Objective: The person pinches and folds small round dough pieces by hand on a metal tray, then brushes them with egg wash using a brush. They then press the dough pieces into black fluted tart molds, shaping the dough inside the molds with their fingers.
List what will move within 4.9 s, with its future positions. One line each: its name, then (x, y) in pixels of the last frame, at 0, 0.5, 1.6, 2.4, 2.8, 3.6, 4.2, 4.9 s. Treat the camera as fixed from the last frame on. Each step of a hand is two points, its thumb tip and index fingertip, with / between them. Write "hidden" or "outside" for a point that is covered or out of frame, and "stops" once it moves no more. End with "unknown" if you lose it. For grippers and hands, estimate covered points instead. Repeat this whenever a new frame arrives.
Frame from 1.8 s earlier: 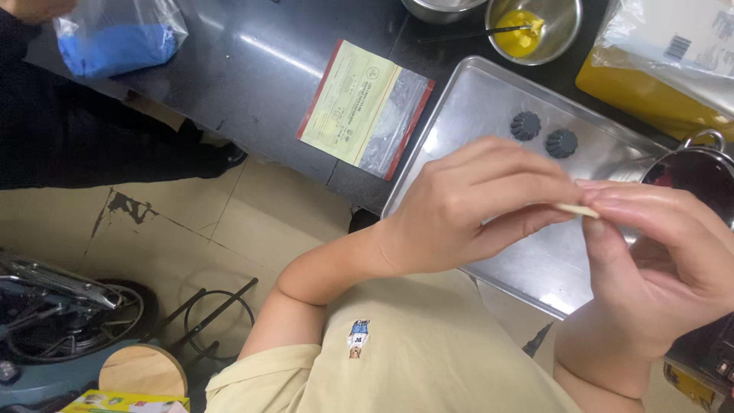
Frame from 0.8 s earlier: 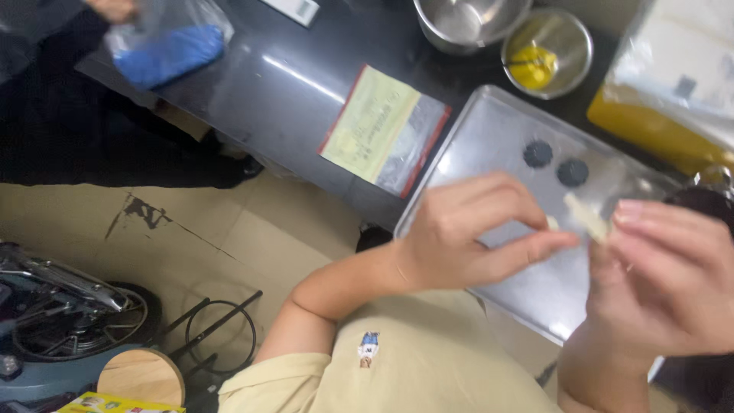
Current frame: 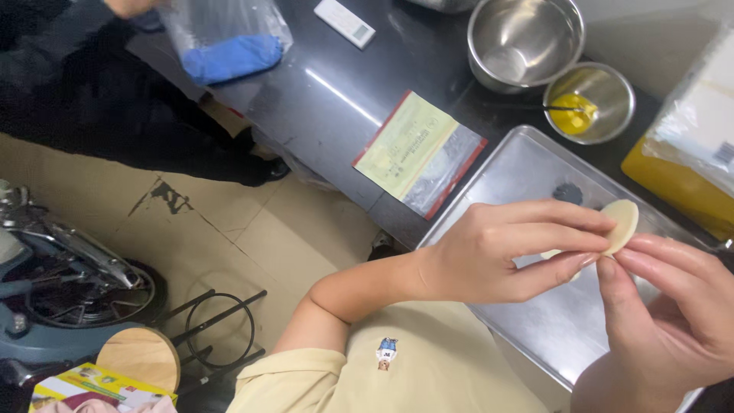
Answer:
round dough piece: (618, 225) (679, 265) (719, 320) (732, 322) (732, 325) outside outside outside
left hand: (586, 260)/(603, 238) (647, 289)/(671, 275) (693, 339)/(716, 330) (706, 342)/(729, 330) (715, 352)/(731, 333) (714, 353)/(733, 335) (720, 355)/outside outside
right hand: (606, 262)/(625, 254) (666, 293)/(696, 289) (703, 343)/outside (720, 344)/outside (730, 348)/outside outside outside outside

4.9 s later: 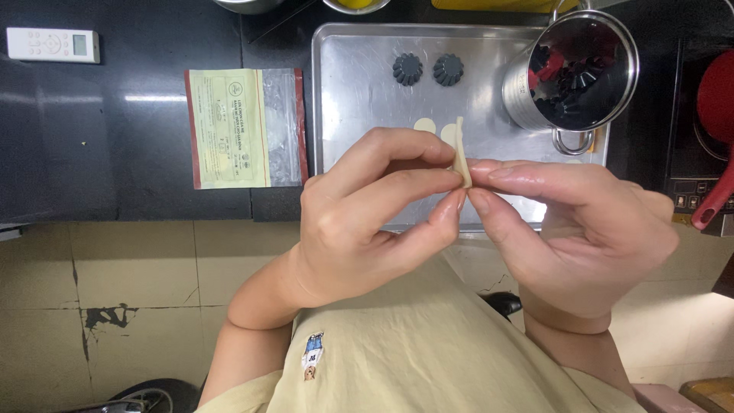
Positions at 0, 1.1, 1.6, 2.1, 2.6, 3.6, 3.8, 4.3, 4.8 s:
round dough piece: (461, 155) (479, 147) (468, 148) (467, 148) (468, 146) (454, 137) (455, 136) (460, 137) (450, 149)
left hand: (456, 190)/(455, 168) (450, 169)/(465, 154) (464, 180)/(458, 145) (457, 186)/(458, 153) (463, 182)/(456, 149) (445, 180)/(448, 158) (446, 179)/(450, 157) (445, 177)/(445, 158) (443, 183)/(447, 166)
right hand: (472, 179)/(498, 160) (491, 165)/(518, 140) (476, 169)/(489, 154) (479, 183)/(489, 162) (479, 177)/(485, 159) (467, 168)/(475, 150) (468, 167)/(476, 149) (462, 167)/(470, 160) (464, 171)/(473, 162)

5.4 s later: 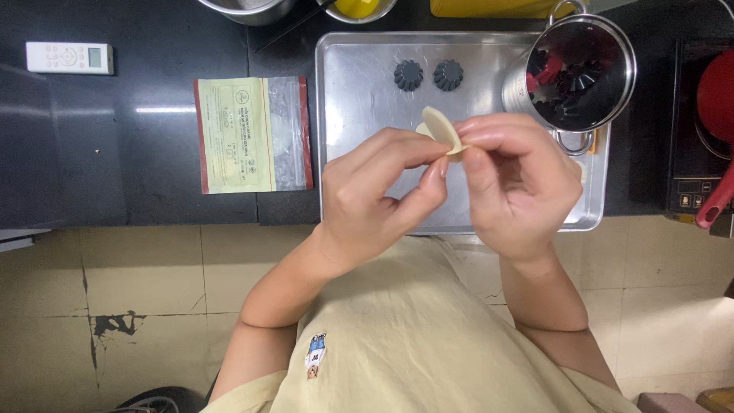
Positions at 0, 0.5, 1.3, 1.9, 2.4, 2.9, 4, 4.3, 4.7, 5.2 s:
round dough piece: (440, 128) (438, 136) (391, 135) (456, 154) (466, 171) (459, 173) (448, 168) (440, 155) (441, 141) (452, 140)
round dough piece: hidden (454, 142) (445, 166) (445, 166) (445, 164) (445, 164) hidden hidden hidden hidden
left hand: (441, 162)/(438, 146) (433, 151)/(434, 140) (382, 137)/(388, 130) (440, 170)/(449, 155) (462, 203)/(462, 185) (461, 205)/(461, 187) (452, 200)/(453, 185) (445, 187)/(443, 169) (438, 175)/(437, 161) (443, 177)/(445, 161)
right hand: (465, 145)/(473, 138) (464, 141)/(464, 140) (461, 156)/(456, 156) (448, 166)/(462, 152) (469, 200)/(489, 180) (471, 199)/(483, 181) (468, 190)/(475, 173) (462, 178)/(468, 162) (456, 166)/(464, 149) (460, 168)/(472, 151)

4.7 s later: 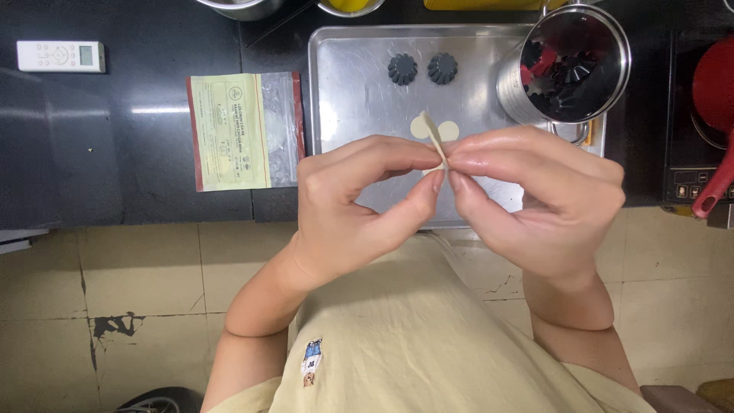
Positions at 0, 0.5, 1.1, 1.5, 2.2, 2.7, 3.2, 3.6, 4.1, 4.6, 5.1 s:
round dough piece: (435, 140) (446, 139) (439, 140) (438, 145) (434, 146) (435, 145) (431, 144) (431, 146) (431, 149) (430, 151) (433, 155)
left hand: (433, 175)/(431, 160) (438, 177)/(439, 161) (438, 175)/(444, 154) (436, 180)/(443, 158) (438, 179)/(439, 160) (437, 174)/(438, 161) (438, 172)/(436, 162) (437, 177)/(436, 164) (435, 180)/(433, 170) stops
right hand: (451, 166)/(459, 148) (455, 167)/(467, 151) (457, 157)/(469, 144) (456, 171)/(467, 154) (455, 168)/(460, 151) (462, 163)/(463, 145) (453, 161)/(457, 150) (457, 171)/(457, 151) (454, 173)/(457, 156) (447, 174)/(453, 157) (450, 182)/(455, 159)

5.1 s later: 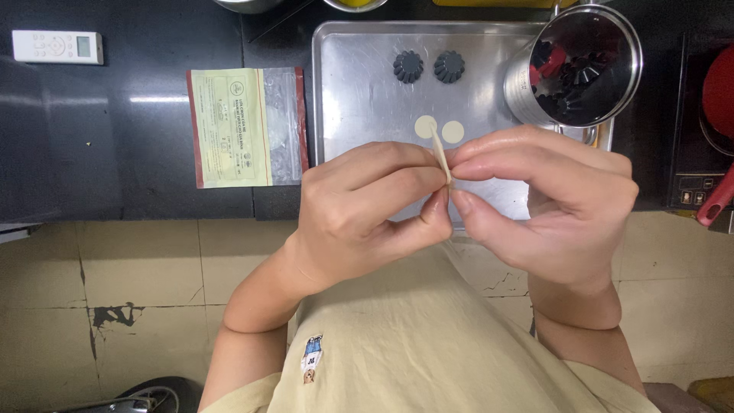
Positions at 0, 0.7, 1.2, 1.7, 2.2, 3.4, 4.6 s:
round dough piece: (442, 156) (443, 155) (445, 158) (453, 152) (451, 155) (459, 170) (458, 175)
left hand: (444, 183)/(441, 174) (444, 192)/(441, 172) (444, 191)/(444, 179) (451, 191)/(453, 174) (452, 195)/(449, 174) (465, 210)/(458, 189) (462, 206)/(453, 194)
right hand: (457, 183)/(463, 160) (462, 183)/(464, 167) (464, 180)/(468, 167) (467, 185)/(478, 162) (458, 186)/(474, 167) (469, 195)/(486, 172) (470, 203)/(475, 181)

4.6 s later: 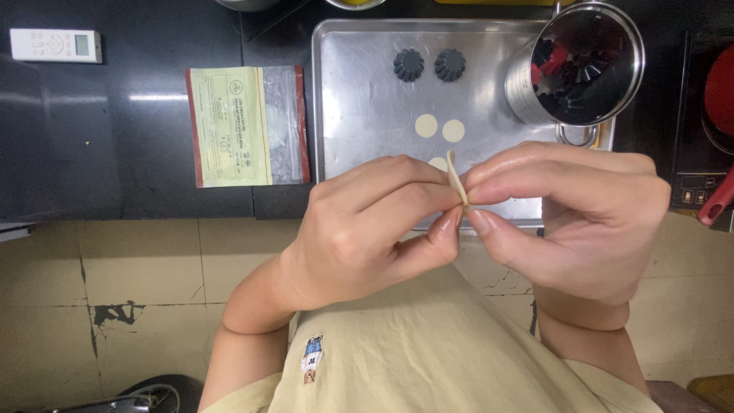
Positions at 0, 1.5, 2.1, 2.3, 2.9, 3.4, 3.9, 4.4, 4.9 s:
round dough piece: (456, 178) (430, 99) (429, 106) (420, 104) (423, 113) (402, 161) (410, 151) (369, 171) (368, 171)
round dough piece: hidden hidden (437, 109) (440, 102) (443, 109) (468, 160) (467, 158) stops
black-handled pastry brush: (297, 11) (297, 11) (297, 11) (297, 11) (297, 11) (297, 11) (297, 11) outside outside
left hand: (461, 209)/(451, 197) (436, 126)/(431, 113) (417, 113)/(420, 110) (411, 110)/(415, 105) (408, 111)/(414, 105) (410, 153)/(410, 155) (414, 146)/(411, 143) (373, 161)/(372, 160) (372, 163)/(372, 163)
right hand: (468, 205)/(474, 183) (442, 111)/(445, 106) (449, 100)/(446, 101) (456, 100)/(449, 101) (458, 106)/(452, 105) (461, 147)/(459, 143) (450, 106)/(452, 100) outside outside

